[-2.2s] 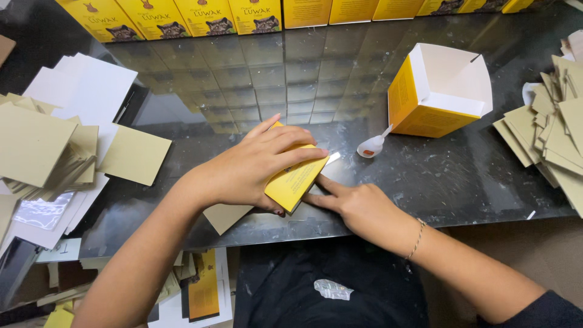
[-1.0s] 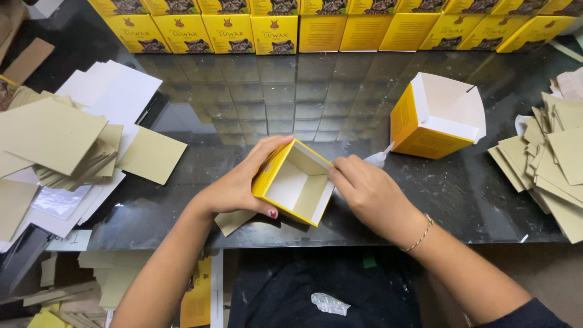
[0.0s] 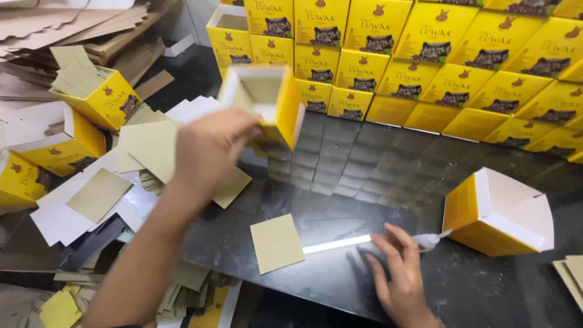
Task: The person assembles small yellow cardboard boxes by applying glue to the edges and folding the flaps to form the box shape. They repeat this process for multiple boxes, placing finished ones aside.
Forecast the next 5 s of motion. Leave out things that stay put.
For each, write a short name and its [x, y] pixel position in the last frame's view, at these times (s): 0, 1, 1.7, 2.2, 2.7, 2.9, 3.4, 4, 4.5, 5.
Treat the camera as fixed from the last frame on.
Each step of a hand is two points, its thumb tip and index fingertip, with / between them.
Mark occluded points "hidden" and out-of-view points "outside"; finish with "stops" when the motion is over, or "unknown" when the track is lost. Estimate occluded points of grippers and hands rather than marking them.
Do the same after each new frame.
yellow box with white flaps: [495, 215] [495, 215] [492, 213] [427, 232] [334, 256] [339, 263] [354, 250] [359, 238] stops
left hand: [252, 133]/[260, 125] outside [308, 249]/[299, 234] [339, 327]/[311, 292] [322, 308]/[331, 217] [316, 295]/[340, 213] [354, 295]/[358, 277] [345, 242]/[344, 239] [350, 263]/[347, 248] [347, 257]/[336, 256]
right hand: [372, 257]/[374, 238] [359, 251]/[356, 244] [497, 240]/[508, 221] [457, 320]/[490, 324] [373, 310]/[356, 298] [384, 307]/[371, 300] [364, 288]/[354, 285] [375, 259]/[377, 252] [366, 271]/[369, 265] [365, 263]/[369, 266]

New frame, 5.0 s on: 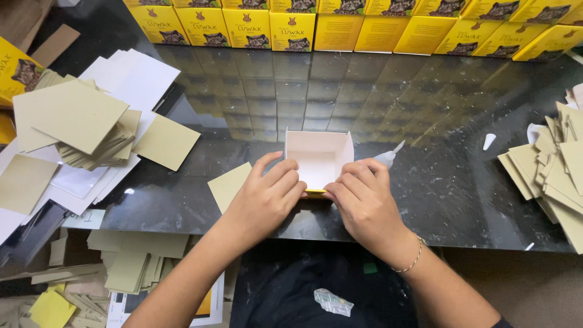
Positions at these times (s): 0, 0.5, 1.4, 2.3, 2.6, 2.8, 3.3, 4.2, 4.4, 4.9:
yellow box with white flaps: [318, 164] [312, 179] [324, 169] [333, 174] [330, 175] [319, 170] [321, 169] [321, 164] stops
left hand: [307, 186]/[296, 188] [311, 214]/[327, 196] [319, 202]/[321, 189] [303, 193]/[306, 192] [328, 231]/[340, 192] [315, 202]/[313, 199] [318, 199]/[319, 193] [309, 197]/[312, 195] [307, 196]/[310, 193] [310, 194]/[311, 190]
right hand: [324, 187]/[330, 189] [338, 193]/[339, 194] [338, 194]/[335, 178] [336, 209]/[337, 201] [354, 197]/[342, 199] [359, 191]/[344, 186] [340, 191]/[340, 186] [339, 194]/[330, 185] [322, 199]/[312, 193] [312, 193]/[313, 188]

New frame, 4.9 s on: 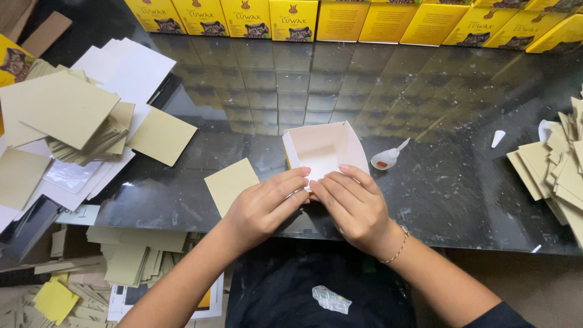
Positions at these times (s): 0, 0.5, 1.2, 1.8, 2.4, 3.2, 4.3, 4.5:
yellow box with white flaps: [323, 159] [318, 144] [326, 162] [326, 159] [323, 170] [334, 170] [326, 167] [318, 180]
left hand: [308, 195]/[309, 191] [305, 196]/[325, 164] [313, 198]/[295, 187] [315, 188]/[314, 184] [276, 184]/[310, 177] [310, 201]/[325, 188] [331, 208]/[342, 191] [294, 233]/[284, 125]
right hand: [310, 193]/[311, 188] [349, 183]/[341, 179] [359, 174]/[349, 172] [336, 182]/[341, 178] [364, 185]/[350, 176] [365, 194]/[348, 184] [366, 196]/[343, 197] [345, 202]/[335, 195]

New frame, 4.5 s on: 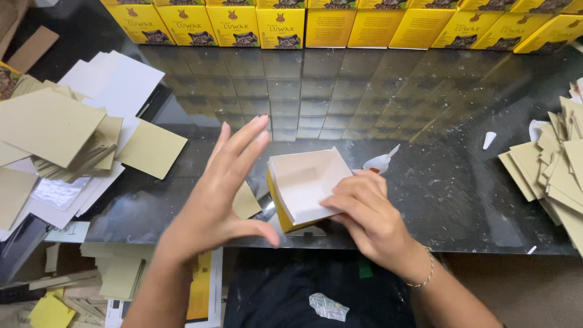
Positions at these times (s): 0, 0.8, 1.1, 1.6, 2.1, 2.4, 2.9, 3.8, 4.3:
yellow box with white flaps: [308, 189] [297, 175] [299, 175] [301, 175] [297, 179] [298, 184] [300, 181] stops
beige cardboard square: hidden outside outside outside [357, 219] [350, 206] [343, 197] hidden hidden
left hand: [282, 246]/[268, 137] [282, 221]/[323, 147] [283, 216]/[324, 147] [287, 216]/[325, 145] [282, 221]/[325, 154] [278, 225]/[328, 158] [281, 223]/[328, 154] [292, 222]/[331, 157] [289, 224]/[331, 157]
right hand: [335, 211]/[325, 204] [415, 199]/[392, 193] [567, 158]/outside outside [381, 229]/[352, 233] [372, 212]/[347, 216] [377, 222]/[343, 195] [309, 234]/[303, 214] [332, 225]/[317, 203]

